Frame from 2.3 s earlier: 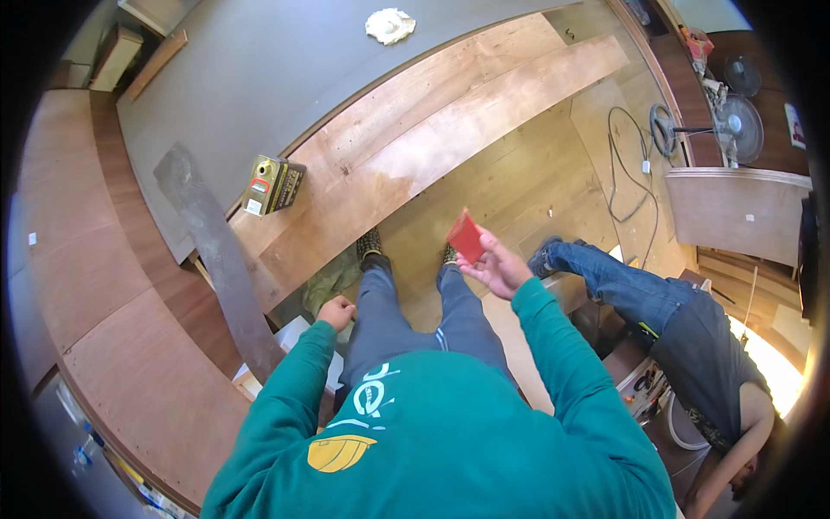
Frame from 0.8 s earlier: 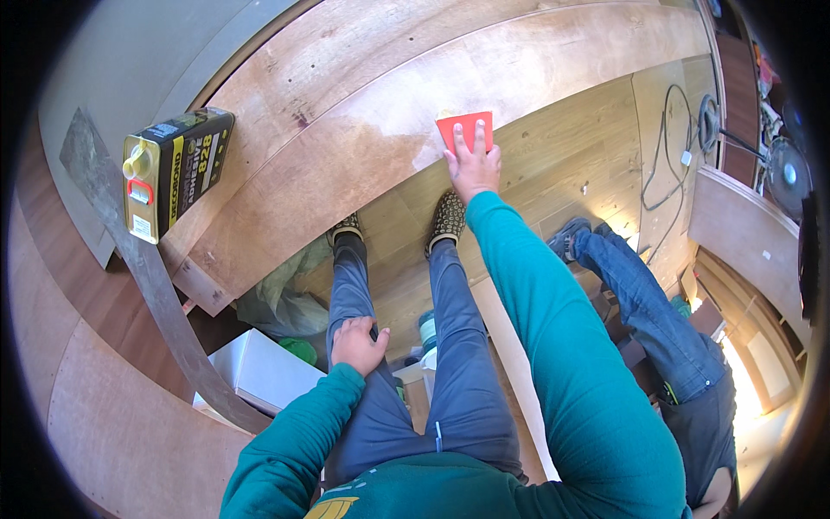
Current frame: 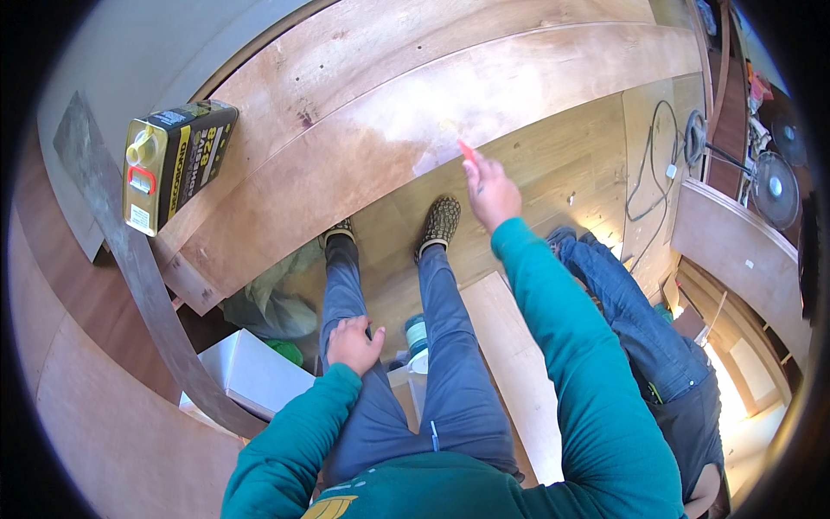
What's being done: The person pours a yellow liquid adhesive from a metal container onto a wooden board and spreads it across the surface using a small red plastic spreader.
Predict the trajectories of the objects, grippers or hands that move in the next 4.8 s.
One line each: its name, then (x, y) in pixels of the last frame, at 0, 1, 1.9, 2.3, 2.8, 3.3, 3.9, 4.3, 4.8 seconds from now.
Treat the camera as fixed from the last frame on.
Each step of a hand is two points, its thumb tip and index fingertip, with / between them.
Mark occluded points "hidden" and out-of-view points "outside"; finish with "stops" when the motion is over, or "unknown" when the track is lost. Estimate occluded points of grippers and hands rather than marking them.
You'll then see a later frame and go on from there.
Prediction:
red plastic spreader: (467, 153) (422, 155) (428, 100) (486, 135) (440, 125) (462, 139) (460, 155) (447, 151) (448, 165)
right hand: (466, 168)/(474, 154) (427, 165)/(431, 164) (414, 111)/(417, 112) (487, 127)/(481, 124) (448, 139)/(439, 129) (470, 155)/(457, 144) (480, 157)/(468, 153) (463, 158)/(454, 154) (463, 177)/(457, 162)

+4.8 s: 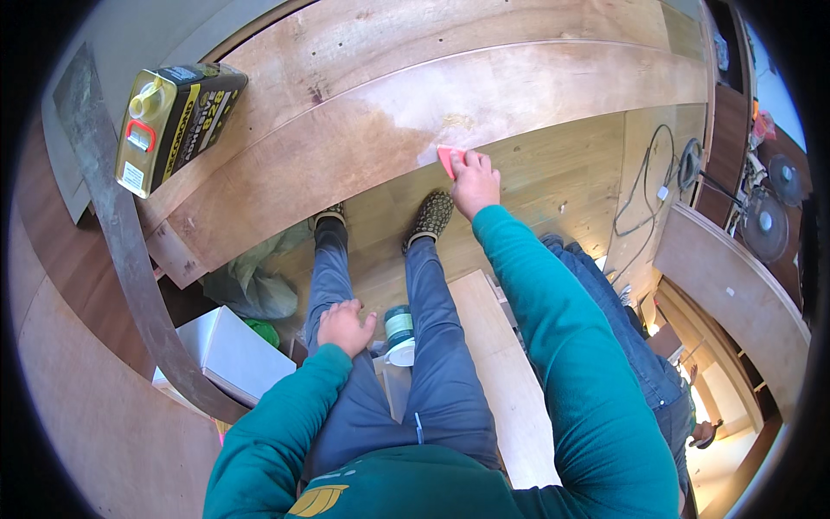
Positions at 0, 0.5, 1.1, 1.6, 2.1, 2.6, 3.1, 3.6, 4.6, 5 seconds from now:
red plastic spreader: (449, 160) (404, 154) (407, 179) (475, 195) (438, 324) (420, 332) (416, 327) (415, 328) (422, 326) (436, 319)
metal adhesive can: (179, 125) (179, 125) (179, 125) (179, 125) (180, 121) (203, 50) (415, 75) (487, 88) (501, 71) (493, 74)
left hand: (371, 315)/(359, 309) (371, 316)/(357, 309) (369, 315)/(356, 308) (288, 249)/(287, 265) (189, 163)/(172, 148) (207, 73)/(148, 57) (367, 91)/outside (481, 96)/(531, 32) (510, 75)/(557, 19) (449, 73)/(511, 8)
right hand: (463, 174)/(457, 158) (409, 165)/(413, 156) (425, 188)/(418, 171) (491, 190)/(474, 189) (439, 333)/(435, 321) (424, 341)/(420, 325) (421, 340)/(418, 325) (419, 340)/(416, 326) (424, 336)/(421, 322) (439, 323)/(431, 316)

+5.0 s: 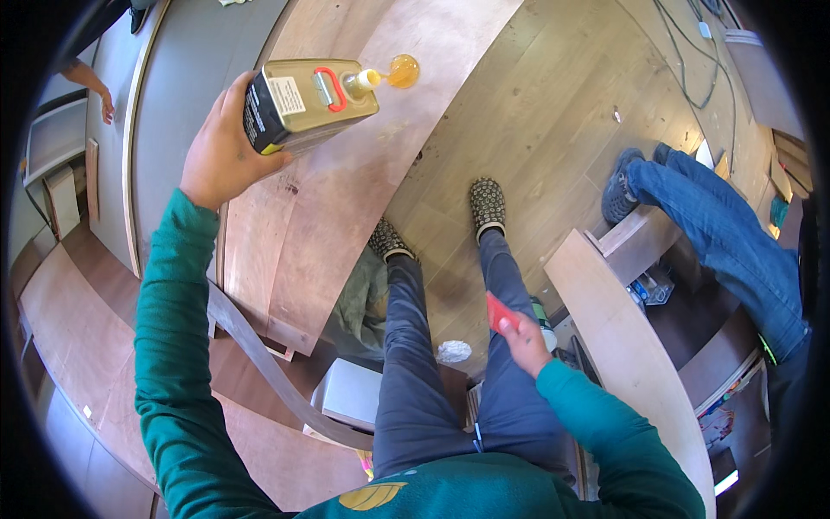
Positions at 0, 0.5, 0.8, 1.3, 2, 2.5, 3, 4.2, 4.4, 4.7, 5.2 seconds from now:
red plastic spreader: (501, 314) (421, 124) (411, 119) (458, 111) (389, 89) (393, 95) (426, 214) (447, 177) (401, 144) (376, 159) (363, 148)
metal adhesive can: (309, 109) (305, 136) (294, 142) (235, 144) (227, 179) stops
left hand: (280, 147)/(256, 70) (278, 179)/(244, 105) (264, 183)/(225, 119) (239, 183)/(201, 156) (187, 227)/(176, 214) (159, 159)/(181, 142) (156, 163)/(185, 145) (161, 162)/(182, 148) (159, 162)/(181, 149) (171, 160)/(180, 148) (160, 161)/(183, 152)
right hand: (502, 319)/(497, 312) (423, 103)/(415, 98) (420, 92)/(403, 82) (465, 98)/(457, 90) (396, 103)/(399, 101) (404, 101)/(402, 96) (446, 211)/(436, 205) (471, 179)/(451, 166) (428, 151)/(402, 132) (399, 163)/(383, 145) (367, 167)/(374, 160)

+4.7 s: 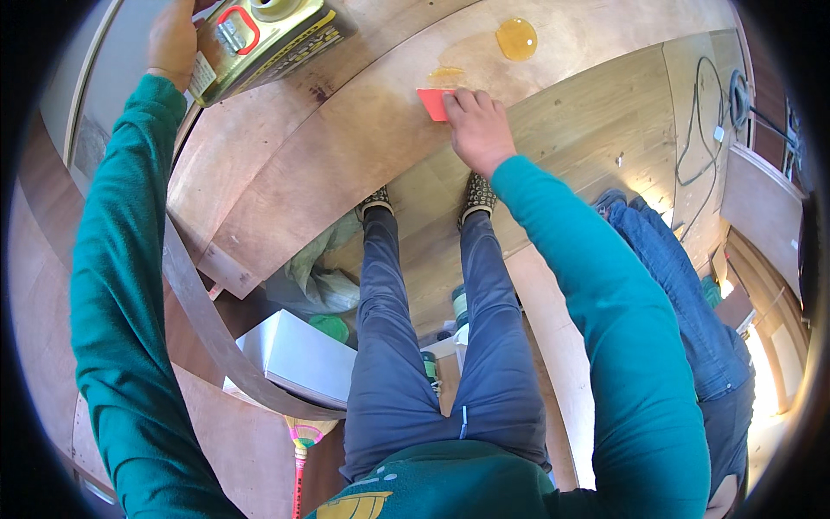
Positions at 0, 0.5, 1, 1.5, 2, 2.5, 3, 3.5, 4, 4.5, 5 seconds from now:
red plastic spreader: (436, 104) (420, 85) (432, 80) (361, 88) (450, 61) (480, 74) (368, 50) (501, 34) (477, 27) (492, 42) (461, 36)
right hand: (460, 119)/(451, 93) (417, 106)/(424, 103) (414, 93)/(419, 97) (360, 95)/(365, 93) (446, 78)/(454, 70) (465, 87)/(471, 87) (368, 60)/(378, 65) (487, 43)/(487, 54) (471, 40)/(474, 43) (484, 62)/(490, 53) (473, 50)/(470, 41)

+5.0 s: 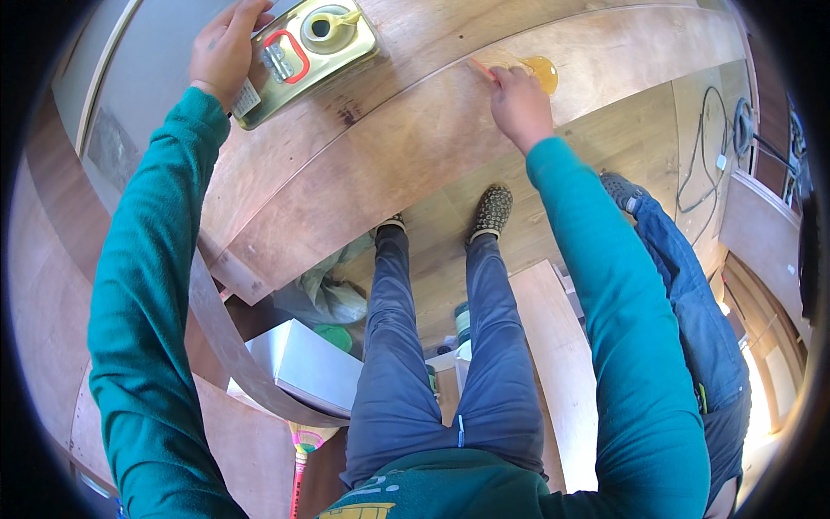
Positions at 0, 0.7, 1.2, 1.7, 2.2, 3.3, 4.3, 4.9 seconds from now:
red plastic spreader: (485, 71) (395, 106) (437, 100) (454, 115) (484, 169) (513, 148) (486, 97) (535, 77)
right hand: (496, 86)/(493, 76) (398, 125)/(406, 122) (425, 124)/(431, 122) (462, 130)/(455, 113) (497, 190)/(488, 176) (532, 168)/(512, 151) (502, 72)/(497, 78) (540, 68)/(528, 73)

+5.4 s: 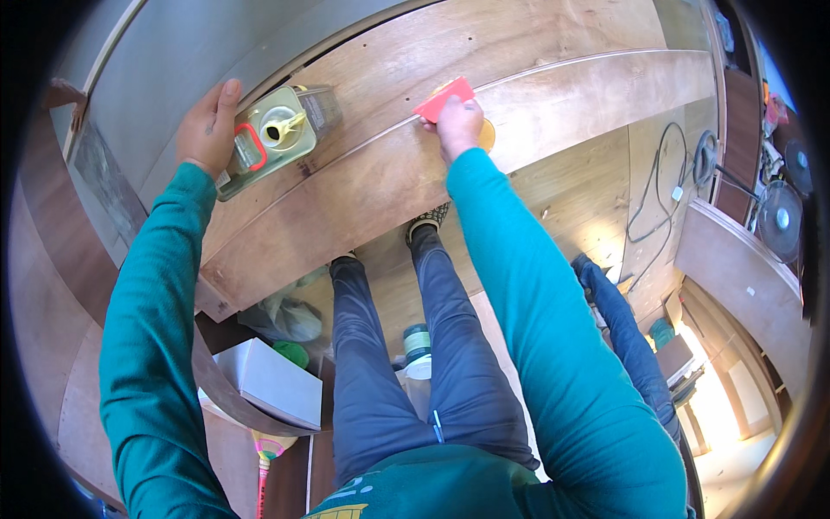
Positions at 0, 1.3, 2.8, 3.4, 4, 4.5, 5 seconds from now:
red plastic spreader: (444, 100) (515, 119) (565, 127) (474, 122) (422, 121) (392, 165) (442, 178)
left hand: (234, 81)/(232, 89) (221, 88)/(225, 95) (224, 86)/(224, 95) (221, 88)/(221, 96) (231, 84)/(229, 93) (237, 79)/(234, 99) (247, 68)/(242, 83)
right hand: (454, 97)/(444, 102) (521, 116)/(514, 118) (557, 133)/(556, 127) (490, 128)/(484, 122) (435, 135)/(433, 131) (407, 187)/(403, 174) (455, 194)/(448, 174)

